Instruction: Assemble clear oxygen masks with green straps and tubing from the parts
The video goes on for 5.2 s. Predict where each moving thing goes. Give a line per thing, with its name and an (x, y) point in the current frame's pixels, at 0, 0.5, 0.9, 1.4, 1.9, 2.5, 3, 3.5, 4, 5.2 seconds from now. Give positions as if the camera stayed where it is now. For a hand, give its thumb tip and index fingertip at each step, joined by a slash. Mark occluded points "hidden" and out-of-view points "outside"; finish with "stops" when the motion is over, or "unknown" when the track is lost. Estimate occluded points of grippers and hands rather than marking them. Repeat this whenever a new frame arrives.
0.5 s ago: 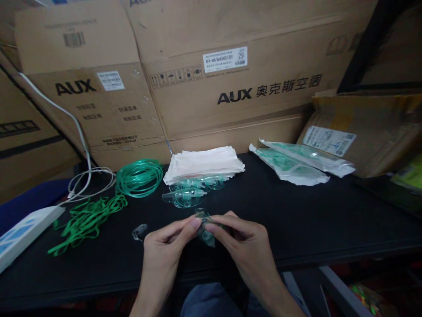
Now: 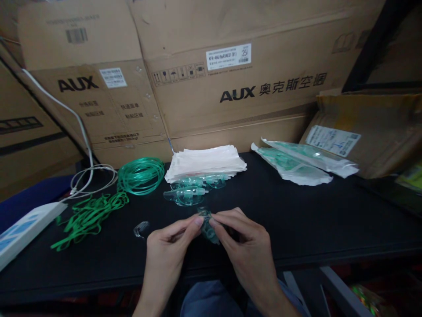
clear oxygen mask: (208, 226) (207, 227) (208, 227) (220, 232) (213, 225) (220, 232) stops
left hand: (202, 219)/(202, 216) (199, 219)/(199, 215) (199, 219)/(199, 215) (211, 225)/(209, 224) (204, 217)/(205, 232) (219, 227)/(213, 245) (218, 227)/(213, 242) (187, 219)/(184, 225) (145, 235)/(139, 214) (47, 146)/(36, 140)
right hand: (211, 222)/(203, 216) (208, 222)/(201, 216) (205, 222)/(200, 216) (213, 215)/(206, 219) (205, 212)/(199, 202) (224, 245)/(214, 221) (224, 249)/(212, 218) (223, 240)/(215, 220) stops

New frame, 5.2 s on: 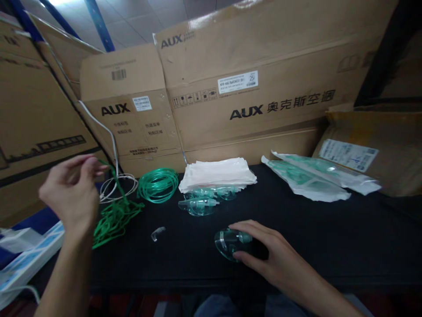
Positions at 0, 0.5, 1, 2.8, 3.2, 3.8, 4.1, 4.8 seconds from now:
clear oxygen mask: (231, 244) (230, 243) (234, 238) (247, 236) (249, 235) (260, 224) (253, 236) (248, 227)
green elastic strap: hidden hidden (226, 217) (226, 217) (226, 217) (236, 215) (237, 213) (220, 222)
knotted green elastic strap: (119, 192) (146, 165) (172, 140) (172, 229) (126, 218) (139, 221) hidden hidden
right hand: (235, 253)/(225, 230) (234, 253)/(226, 231) (235, 248)/(230, 229) (245, 233)/(243, 238) (247, 230)/(246, 239) (267, 216)/(255, 223) (251, 232)/(247, 234) (246, 230)/(246, 222)

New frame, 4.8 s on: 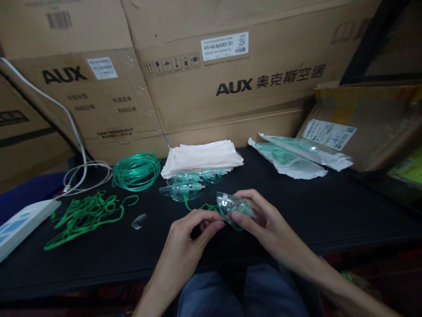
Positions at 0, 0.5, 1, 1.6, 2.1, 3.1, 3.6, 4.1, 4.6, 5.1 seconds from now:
clear oxygen mask: (233, 209) (233, 209) (234, 209) (235, 209) (236, 209) (236, 210) (236, 212) (230, 217) (227, 213) (225, 216)
green elastic strap: (203, 207) (205, 206) (204, 207) (205, 207) (205, 208) (204, 207) (204, 208) (211, 213) (207, 209) (215, 227)
left hand: (220, 222)/(224, 224) (222, 225)/(223, 230) (222, 225)/(225, 229) (223, 224)/(225, 230) (221, 222)/(224, 231) (220, 223)/(224, 232) (221, 225)/(225, 231) (220, 227)/(217, 208) (224, 237)/(227, 219) (219, 236)/(224, 224)
right hand: (231, 212)/(231, 204) (229, 216)/(231, 203) (227, 220)/(233, 202) (230, 217)/(236, 201) (229, 220)/(238, 201) (229, 224)/(241, 206) (228, 228)/(242, 209) (228, 222)/(236, 196) (232, 225)/(227, 228) (237, 222)/(233, 230)

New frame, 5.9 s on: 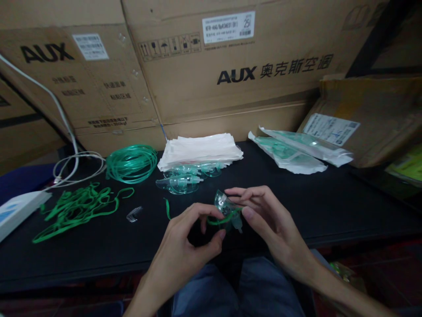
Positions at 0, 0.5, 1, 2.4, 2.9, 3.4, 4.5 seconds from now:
clear oxygen mask: (228, 211) (225, 207) (226, 211) (233, 203) (226, 210) (225, 216) (229, 225)
green elastic strap: (220, 220) (214, 216) (193, 216) (171, 246) (190, 245) (190, 247) (192, 261)
left hand: (217, 230)/(221, 221) (217, 224)/(215, 198) (171, 218)/(168, 215) (169, 209)/(179, 200) (204, 206)/(208, 203) (204, 207)/(208, 205) (209, 220)/(220, 216)
right hand: (241, 208)/(240, 204) (222, 228)/(220, 194) (223, 228)/(219, 194) (230, 221)/(226, 185) (226, 230)/(221, 196) (225, 236)/(215, 202) (229, 220)/(221, 218)

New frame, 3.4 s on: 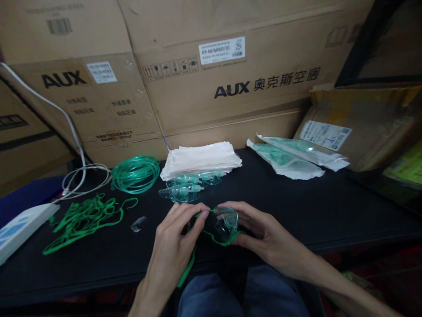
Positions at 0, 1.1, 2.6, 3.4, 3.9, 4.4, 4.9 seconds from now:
clear oxygen mask: (225, 224) (229, 233) (220, 222) (215, 210) (229, 213) (231, 211) (234, 213)
green elastic strap: (193, 255) (194, 269) (218, 256) (207, 245) (208, 210) (202, 209) (212, 227)
left hand: (205, 215)/(209, 213) (210, 228)/(220, 224) (210, 230)/(221, 217) (206, 220)/(214, 208) (220, 235)/(222, 202) (217, 230)/(219, 193) (216, 227)/(213, 192)
right hand: (226, 243)/(215, 210) (229, 227)/(221, 225) (242, 212)/(239, 219) (236, 212)/(237, 198) (229, 225)/(226, 198) (230, 222)/(234, 198) (229, 226)/(233, 198)

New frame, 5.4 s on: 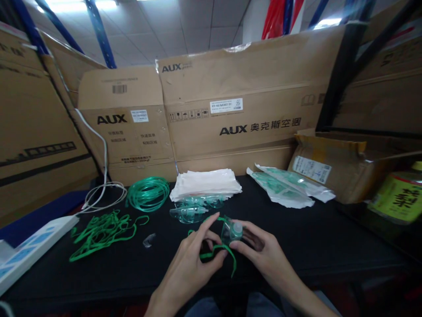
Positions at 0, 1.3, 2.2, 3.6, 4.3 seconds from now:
clear oxygen mask: (231, 232) (254, 206) (251, 210) (256, 232) (277, 220)
green elastic strap: (218, 250) (235, 232) (234, 237) (260, 271) (272, 262)
coil of green tubing: (148, 194) (148, 194) (139, 163) (224, 250) (227, 248)
left hand: (220, 251)/(218, 214) (137, 198)/(128, 210) (129, 162)/(126, 167) (205, 240)/(210, 226) (242, 290)/(247, 265)
right hand: (228, 244)/(226, 224) (256, 210)/(247, 212) (255, 213)/(245, 213) (251, 248)/(249, 229) (285, 219)/(271, 217)

